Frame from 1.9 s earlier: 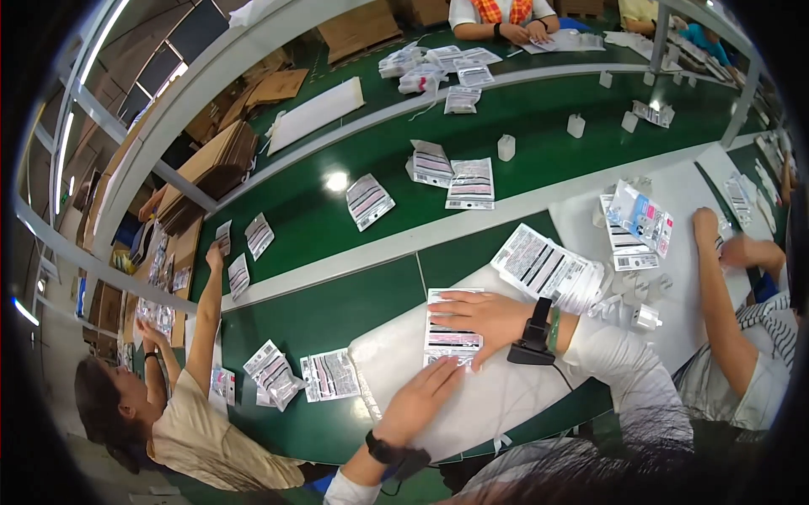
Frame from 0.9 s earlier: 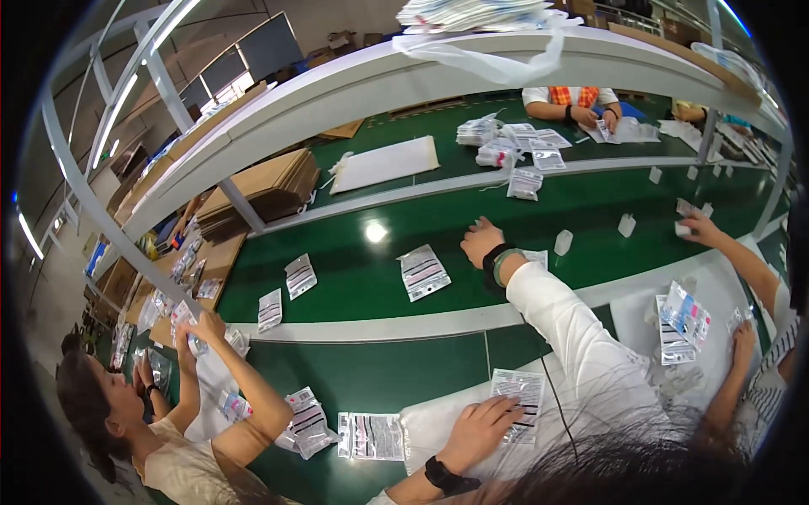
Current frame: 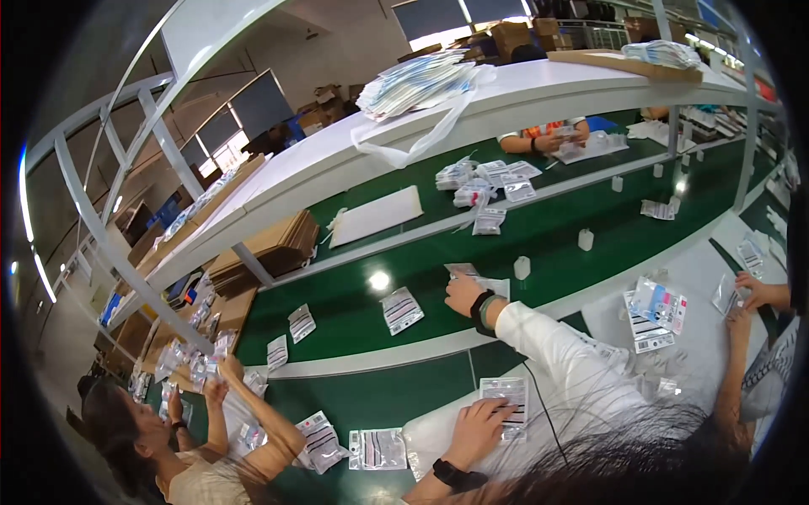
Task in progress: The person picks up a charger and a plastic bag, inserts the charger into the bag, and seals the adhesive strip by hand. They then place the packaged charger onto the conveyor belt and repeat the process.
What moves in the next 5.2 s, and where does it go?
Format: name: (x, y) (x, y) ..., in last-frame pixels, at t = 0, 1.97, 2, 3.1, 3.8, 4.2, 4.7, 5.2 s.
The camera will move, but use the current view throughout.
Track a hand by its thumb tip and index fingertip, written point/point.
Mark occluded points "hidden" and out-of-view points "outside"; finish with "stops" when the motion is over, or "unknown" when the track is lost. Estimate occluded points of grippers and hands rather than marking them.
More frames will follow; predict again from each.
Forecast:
printed plastic packaging bag: (503, 407) (502, 416) (502, 416) (497, 415) (496, 411) (500, 416) (505, 418) (510, 424)
left hand: (494, 427)/(513, 407) (506, 437)/(509, 424) (506, 436)/(509, 424) (504, 430)/(508, 417) (496, 425)/(501, 411) (486, 413)/(491, 399) (495, 449)/(494, 426) (486, 466)/(494, 436)
right hand: (448, 302)/(449, 300) (533, 438)/(516, 424) (533, 437)/(518, 422) (522, 426)/(525, 407) (518, 423)/(514, 410) (515, 430)/(510, 416) (534, 437)/(526, 415) (542, 437)/(528, 420)

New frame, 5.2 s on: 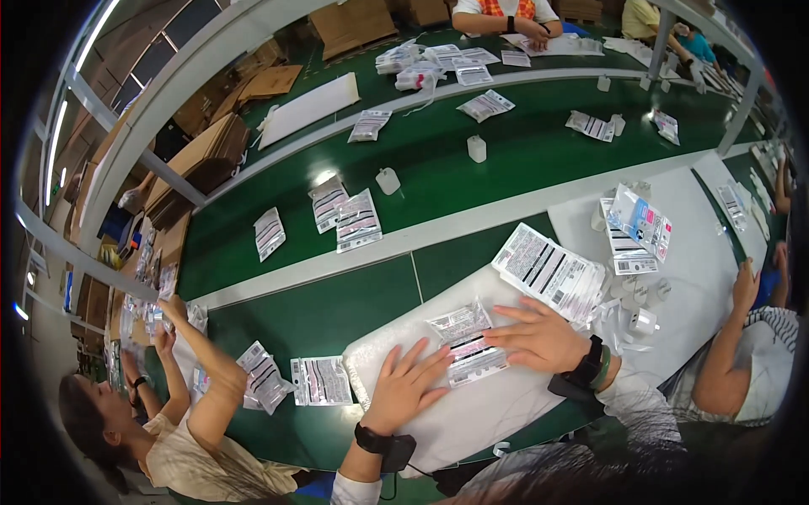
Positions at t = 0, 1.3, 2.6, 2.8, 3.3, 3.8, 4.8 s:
printed plastic packaging bag: (468, 343) (464, 336) (466, 340) (468, 339) (466, 343) (470, 334) (379, 97)
left hand: (444, 392)/(450, 357) (448, 397)/(456, 362) (449, 390)/(452, 358) (453, 381)/(453, 356) (450, 368)/(447, 353) (430, 362)/(431, 350) (430, 364)/(426, 346)
right hand: (505, 362)/(488, 341) (570, 328)/(562, 321) (512, 375)/(516, 354) (518, 373)/(522, 350) (495, 354)/(488, 337) (468, 317)/(442, 303) (541, 282)/(545, 271)

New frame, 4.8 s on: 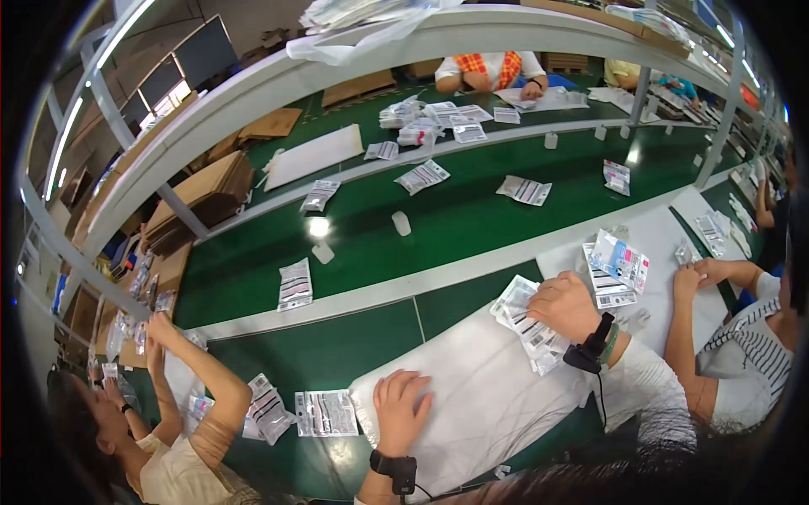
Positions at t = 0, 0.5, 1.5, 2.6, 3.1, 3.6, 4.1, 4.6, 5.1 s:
printed plastic packaging bag: (523, 307) (462, 363) (457, 364) (476, 352) (467, 356) (459, 357) (461, 373) (457, 369) (455, 366)
white charger: (322, 252) (322, 252) (322, 252) (322, 252) (312, 248) (374, 277) (425, 321) (430, 293) (430, 293)
white charger: (402, 223) (402, 223) (402, 223) (402, 223) hidden hidden hidden (480, 402) (477, 388)
left hand: (429, 397)/(425, 380) (453, 389)/(447, 372) (463, 412)/(471, 400) (476, 385)/(480, 367) (462, 394)/(468, 377) (458, 383)/(465, 369) (452, 388)/(466, 372) (460, 394)/(465, 379) (466, 388)/(470, 372)
right hand: (529, 318)/(533, 308) (467, 372)/(456, 354) (475, 390)/(439, 361) (322, 273)/(308, 245) (330, 254)/(322, 243) (384, 281)/(384, 267) (434, 327)/(425, 306) (489, 408)/(479, 382) (476, 401)/(479, 373)

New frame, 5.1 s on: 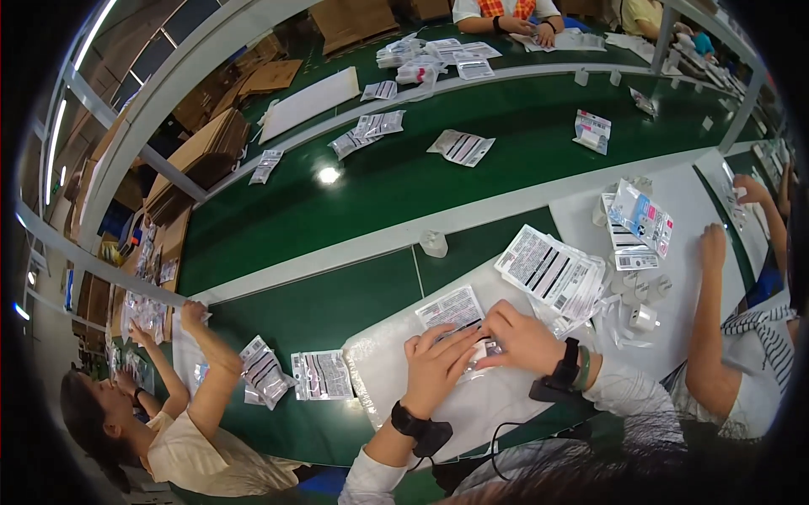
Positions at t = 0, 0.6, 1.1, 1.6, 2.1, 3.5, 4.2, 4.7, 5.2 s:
pair of bagged chargers: (367, 131) (367, 131) (367, 131) (367, 131) (367, 131) (367, 131) (367, 131) (305, 164) (302, 191)
left hand: (469, 352)/(473, 336) (458, 351)/(464, 333) (444, 326)/(446, 315) (455, 372)/(448, 335) (452, 392)/(461, 356) (430, 370)/(448, 351) (400, 300)/(406, 269) (326, 152)/(300, 151) (294, 197)/(291, 194)
right hand: (479, 367)/(484, 337) (484, 342)/(480, 329) (482, 343)/(474, 334) (496, 348)/(482, 323) (501, 365)/(477, 339) (500, 360)/(482, 337) (497, 357)/(487, 338) (506, 367)/(488, 348) (513, 363)/(497, 345)

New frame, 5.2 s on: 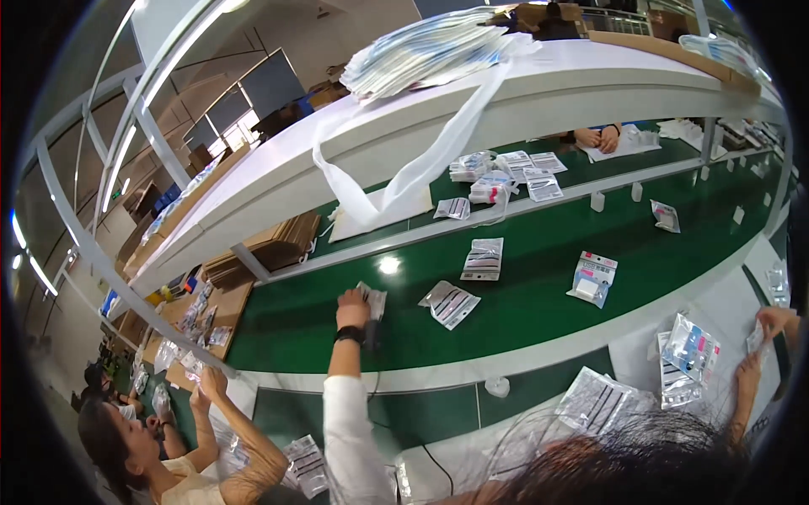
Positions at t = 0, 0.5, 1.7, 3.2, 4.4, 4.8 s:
printed plastic packaging bag: (512, 457) (511, 468) (512, 463) (512, 464) (505, 489) (351, 452)
pair of bagged chargers: (370, 302) (348, 417) (332, 407) stops
left hand: (361, 302)/(358, 298) (363, 417)/(357, 403) (465, 492)/(492, 489) (487, 483)/(487, 475) (501, 489)/(509, 465) (354, 458)/(349, 442)
right hand: (548, 488)/(536, 473) (536, 482)/(529, 462) (500, 501)/(502, 493) (548, 468)/(540, 460) (545, 481)/(534, 480) (544, 479)/(537, 453)

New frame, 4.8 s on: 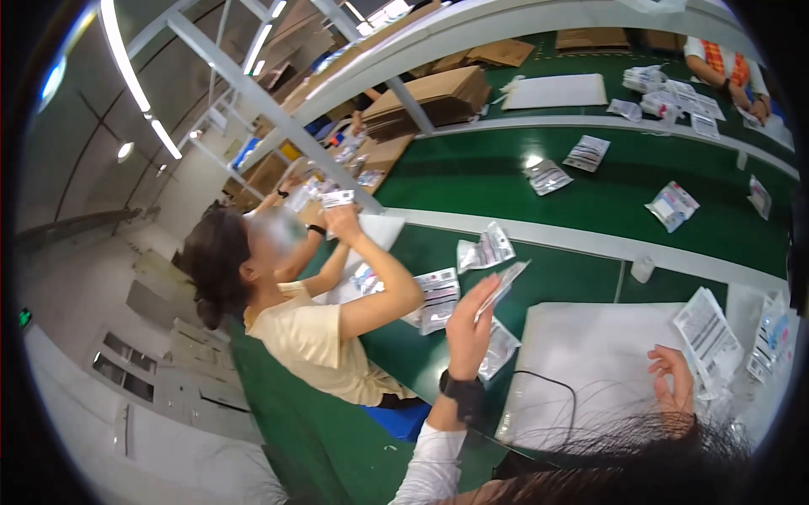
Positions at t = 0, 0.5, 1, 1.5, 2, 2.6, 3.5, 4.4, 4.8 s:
printed plastic packaging bag: (502, 290) (487, 293) stops
printed plastic packaging bag: hidden hidden hidden (695, 322) (682, 331) (612, 362) stops
left hand: (495, 303)/(497, 284) (492, 315)/(490, 287) (520, 351)/(525, 302) (578, 398)/(598, 361) (585, 398)/(605, 360) (613, 389)/(621, 359) (505, 310)/(490, 282) (591, 369)/(605, 343) (613, 388)/(622, 364)
right hand: (651, 381)/(654, 351) (645, 382)/(645, 360) (633, 390)/(636, 365) (705, 349)/(713, 328) (684, 356)/(692, 343) (632, 361)/(631, 347) (631, 368)/(624, 357) stops

